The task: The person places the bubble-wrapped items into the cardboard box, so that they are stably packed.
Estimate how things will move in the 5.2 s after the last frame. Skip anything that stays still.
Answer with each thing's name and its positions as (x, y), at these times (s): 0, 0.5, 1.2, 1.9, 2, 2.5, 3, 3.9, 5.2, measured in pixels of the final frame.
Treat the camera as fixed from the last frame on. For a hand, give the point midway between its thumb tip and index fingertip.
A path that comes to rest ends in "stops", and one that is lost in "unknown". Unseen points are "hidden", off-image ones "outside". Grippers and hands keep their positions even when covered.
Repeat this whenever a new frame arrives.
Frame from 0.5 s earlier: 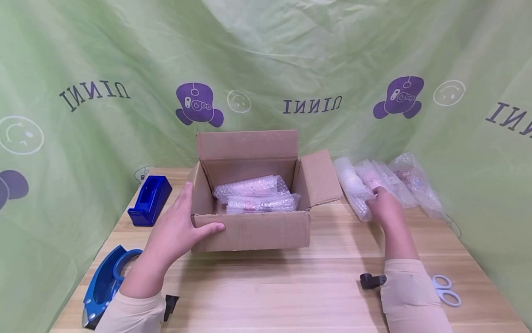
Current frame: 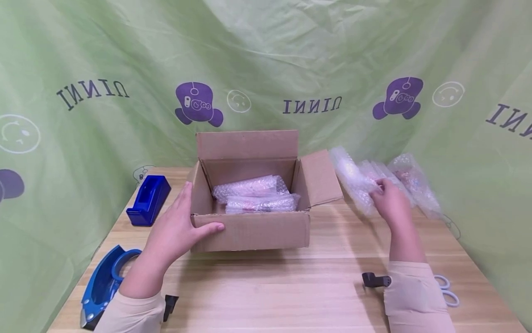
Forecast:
large white bubble-wrapped item: (354, 179) (359, 165) (350, 140) (280, 151) (271, 160) (255, 198) (252, 203) stops
right hand: (376, 188) (384, 177) (379, 157) (320, 155) (312, 161) (284, 186) (277, 199) (347, 133) (376, 189)

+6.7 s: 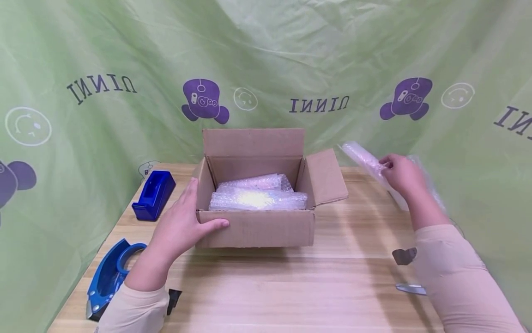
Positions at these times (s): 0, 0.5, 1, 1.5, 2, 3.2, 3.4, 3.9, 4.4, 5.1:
light pink bubble-wrapped item: (371, 164) (353, 137) (321, 124) (272, 155) (260, 171) (262, 179) stops
right hand: (384, 167) (375, 143) (346, 133) (297, 157) (279, 168) (279, 168) (282, 162) (344, 138) (389, 158) (398, 192)

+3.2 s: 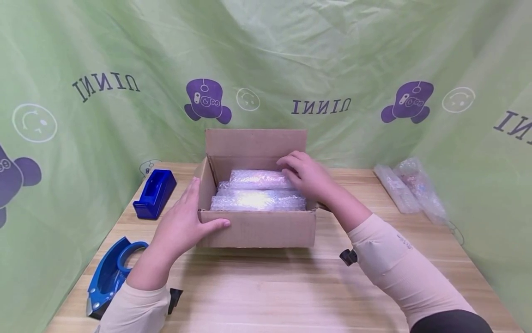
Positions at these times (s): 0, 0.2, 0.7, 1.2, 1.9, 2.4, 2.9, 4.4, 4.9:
slim pale bubble-wrapped item: (397, 188) (397, 188) (397, 188) (397, 188) (393, 183) (392, 186) (382, 180) (266, 162) (262, 173)
right hand: (281, 168) (284, 162) (346, 139) (390, 160) (399, 195) (404, 196) (401, 186) (295, 158) (286, 172)

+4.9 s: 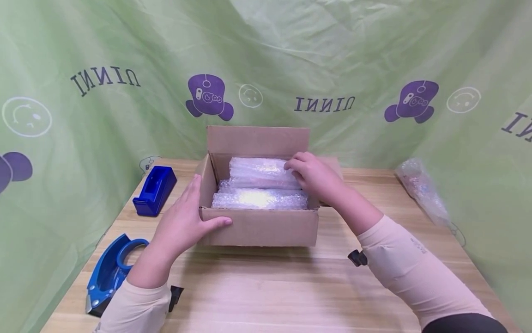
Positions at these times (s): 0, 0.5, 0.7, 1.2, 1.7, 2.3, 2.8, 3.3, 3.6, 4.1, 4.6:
loosely bubble-wrapped reddish item: (424, 189) (424, 189) (424, 189) (424, 189) (424, 189) (425, 186) (424, 188) (411, 178) (402, 157) (380, 131) (285, 154)
right hand: (289, 171) (295, 166) (313, 154) (378, 147) (417, 174) (430, 206) (440, 212) (435, 189) (424, 170) (392, 148) (335, 162)

